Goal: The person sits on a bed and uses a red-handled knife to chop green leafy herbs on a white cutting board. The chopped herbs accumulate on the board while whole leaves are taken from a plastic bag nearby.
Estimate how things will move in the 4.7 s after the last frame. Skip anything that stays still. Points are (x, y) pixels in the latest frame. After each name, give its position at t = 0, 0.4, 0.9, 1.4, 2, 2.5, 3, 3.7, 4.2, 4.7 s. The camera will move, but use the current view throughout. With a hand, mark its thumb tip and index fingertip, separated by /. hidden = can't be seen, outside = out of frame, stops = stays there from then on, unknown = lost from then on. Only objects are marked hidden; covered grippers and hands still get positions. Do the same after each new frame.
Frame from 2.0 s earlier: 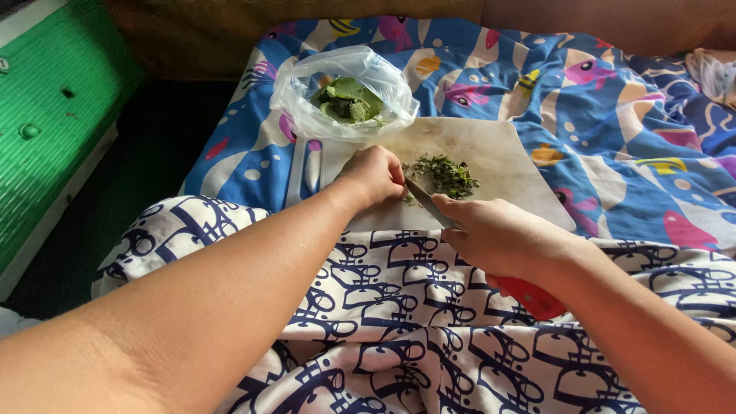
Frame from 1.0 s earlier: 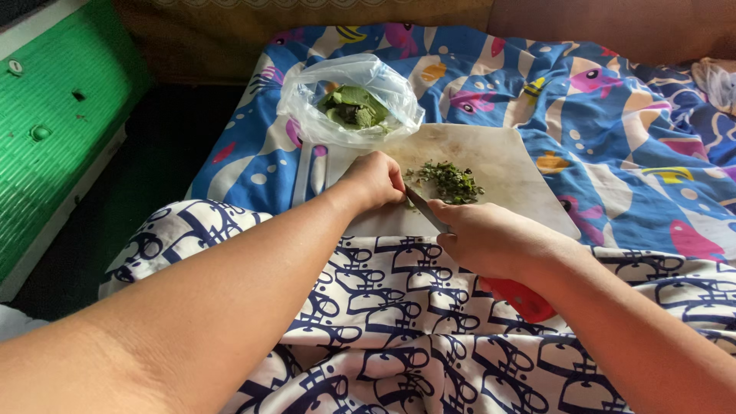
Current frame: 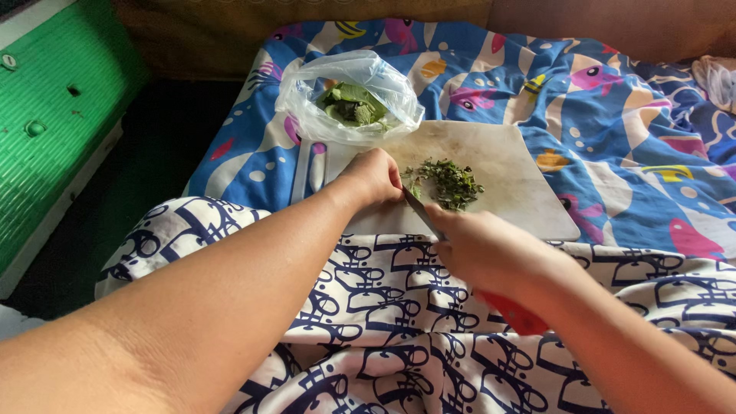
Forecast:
red-handled knife: (471, 258) (499, 249) (509, 246) (504, 250) (514, 232) (509, 237) (481, 255) (488, 255) (484, 255) (509, 258)
left hand: (399, 197)/(396, 190) (398, 180)/(400, 184) (419, 189)/(423, 183) (412, 195)/(412, 189) (411, 199)/(421, 172) (410, 193)/(411, 190) (412, 194)/(410, 189) (412, 194)/(411, 190) (410, 195)/(412, 191) (407, 193)/(406, 188)
right hand: (439, 250)/(428, 209) (458, 234)/(451, 196) (469, 233)/(457, 194) (467, 243)/(457, 203) (476, 229)/(461, 191) (477, 231)/(465, 189) (457, 243)/(444, 199) (463, 246)/(449, 203) (456, 247)/(444, 205) (493, 254)/(467, 216)

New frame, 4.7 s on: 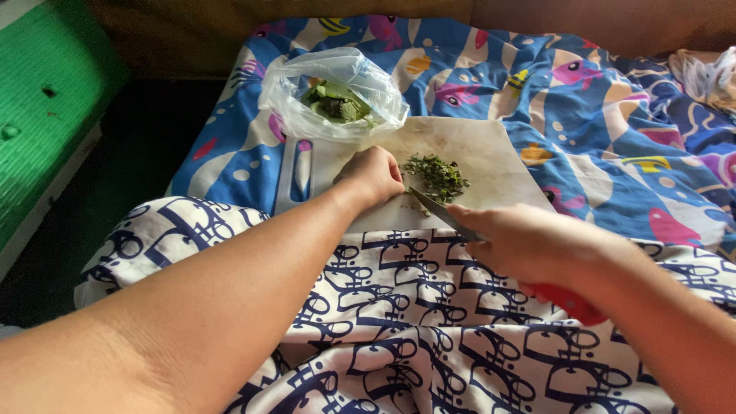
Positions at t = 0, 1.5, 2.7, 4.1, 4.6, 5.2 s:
red-handled knife: (499, 252) (468, 231) (481, 263) (463, 247) (495, 241) (483, 229)
left hand: (397, 190)/(397, 186) (399, 189)/(393, 185) (393, 189)/(392, 188) (391, 188)/(391, 186) (399, 173)/(394, 169) (340, 122)/(332, 117)
right hand: (483, 249)/(457, 211) (444, 225)/(430, 186) (448, 255)/(427, 206) (429, 239)/(424, 198) (462, 232)/(453, 187) (453, 223)/(447, 181)

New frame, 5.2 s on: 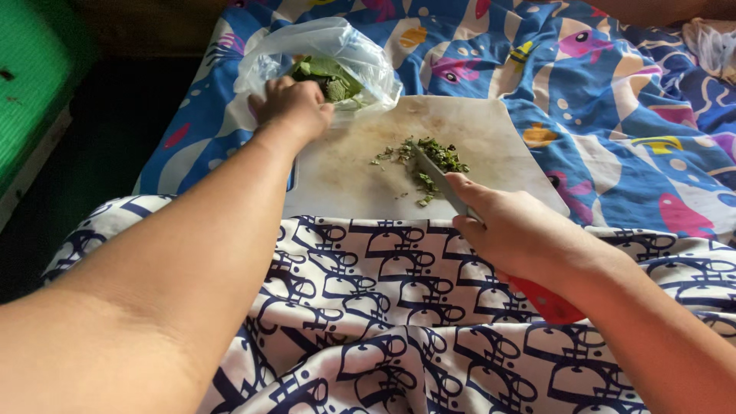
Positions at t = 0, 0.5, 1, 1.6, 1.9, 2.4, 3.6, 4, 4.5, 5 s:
red-handled knife: (490, 232) (492, 237) (495, 244) (496, 247) (481, 254) (467, 244) (485, 271) (464, 239) (473, 253) (464, 206)
broad green herb leaf: hidden (330, 65) (389, 166) (403, 191) (399, 189) (404, 185) (402, 184) (397, 192) (394, 194) (398, 175)
left hand: (331, 109)/(322, 103) (320, 66)/(319, 69) (383, 169)/(388, 147) (391, 196)/(394, 186) (384, 209)/(397, 183) (400, 212)/(389, 200) (396, 214)/(392, 199) (386, 216)/(390, 205) (400, 222)/(381, 206) (383, 193)/(387, 183)
right hand: (457, 225)/(449, 176) (453, 227)/(449, 175) (457, 234)/(457, 187) (460, 238)/(454, 191) (447, 247)/(435, 200) (439, 239)/(426, 185) (457, 258)/(432, 210) (428, 231)/(416, 183) (446, 246)/(427, 197) (436, 205)/(412, 163)

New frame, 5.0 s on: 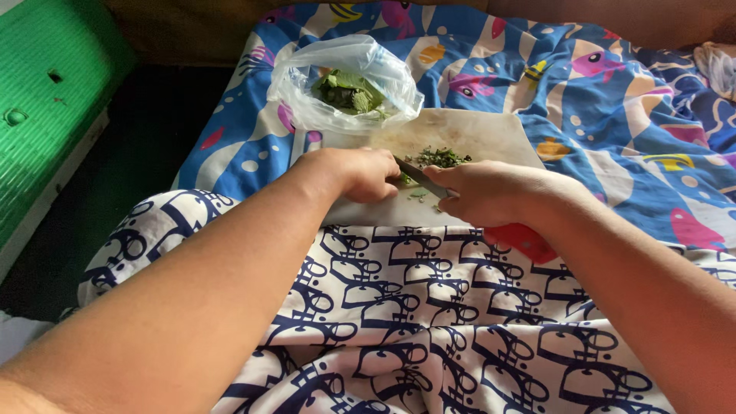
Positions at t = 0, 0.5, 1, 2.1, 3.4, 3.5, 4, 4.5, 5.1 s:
red-handled knife: (469, 208) (466, 237) (458, 220) (514, 228) (505, 257) (509, 254) (519, 250) (536, 251) (505, 245)
broad green herb leaf: (406, 179) (402, 182) (400, 181) (425, 176) (425, 186) stops
left hand: (392, 196)/(395, 187) (398, 196)/(393, 189) (389, 198)/(392, 188) (432, 190)/(417, 176) (414, 187)/(415, 184) (413, 186)/(415, 184) (416, 187)/(416, 185) (411, 187)/(411, 185) (415, 186)/(411, 179)
right hand: (442, 207)/(420, 167) (442, 230)/(428, 184) (428, 213)/(418, 170) (480, 224)/(481, 173) (491, 251)/(462, 201) (495, 250)/(463, 202) (492, 245)/(468, 201) (510, 249)/(474, 207) (475, 241)/(454, 193)

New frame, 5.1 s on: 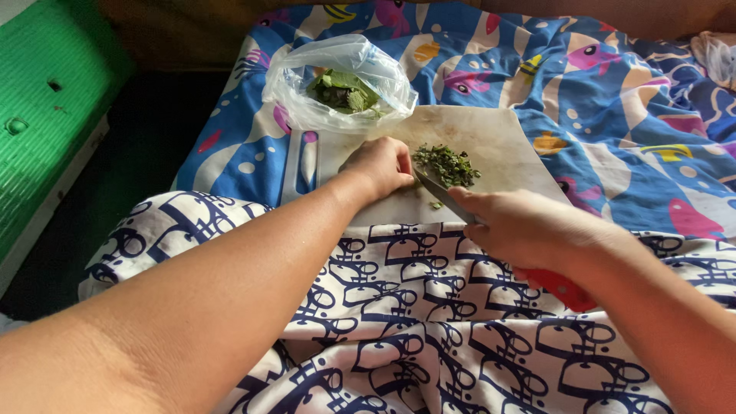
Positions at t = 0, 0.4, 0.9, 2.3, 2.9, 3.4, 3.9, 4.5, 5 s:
red-handled knife: (497, 236) (491, 239) (505, 235) (484, 252) (470, 241) (478, 246) (468, 244) (469, 246) (486, 252)
left hand: (409, 181)/(405, 174) (402, 181)/(406, 183) (403, 187)/(407, 182) (404, 188)/(400, 180) (402, 189)/(398, 180) (400, 186)/(397, 178) stops
right hand: (467, 232)/(446, 186) (464, 233)/(445, 188) (479, 232)/(460, 186) (457, 243)/(437, 194) (437, 230)/(421, 178) (448, 237)/(433, 191) (439, 234)/(427, 189) (436, 238)/(427, 191) (453, 247)/(441, 201)

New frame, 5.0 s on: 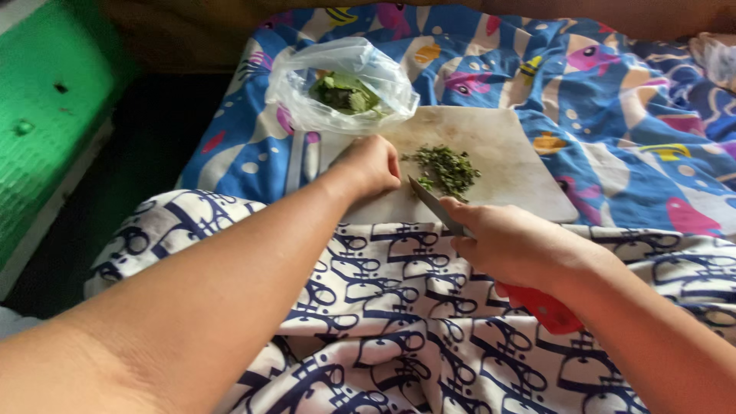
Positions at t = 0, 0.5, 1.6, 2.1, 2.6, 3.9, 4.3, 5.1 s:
red-handled knife: (485, 251) (472, 251) (464, 248) (471, 247) (465, 243) (495, 237) (493, 239) (466, 231)
light green herb leaf: hidden hidden hidden hidden hidden (404, 158) (405, 187) hidden
left hand: (394, 186)/(395, 181) (403, 185)/(401, 179) (400, 189)/(397, 181) (397, 188)/(394, 178) (399, 168)/(391, 174) (394, 151)/(405, 148) (399, 187)/(401, 176) (409, 190)/(394, 171)
right hand: (452, 246)/(440, 200) (431, 241)/(427, 197) (430, 237)/(422, 194) (432, 238)/(426, 190) (427, 232)/(422, 186) (466, 230)/(460, 190) (463, 233)/(456, 190) (431, 219)/(420, 175)

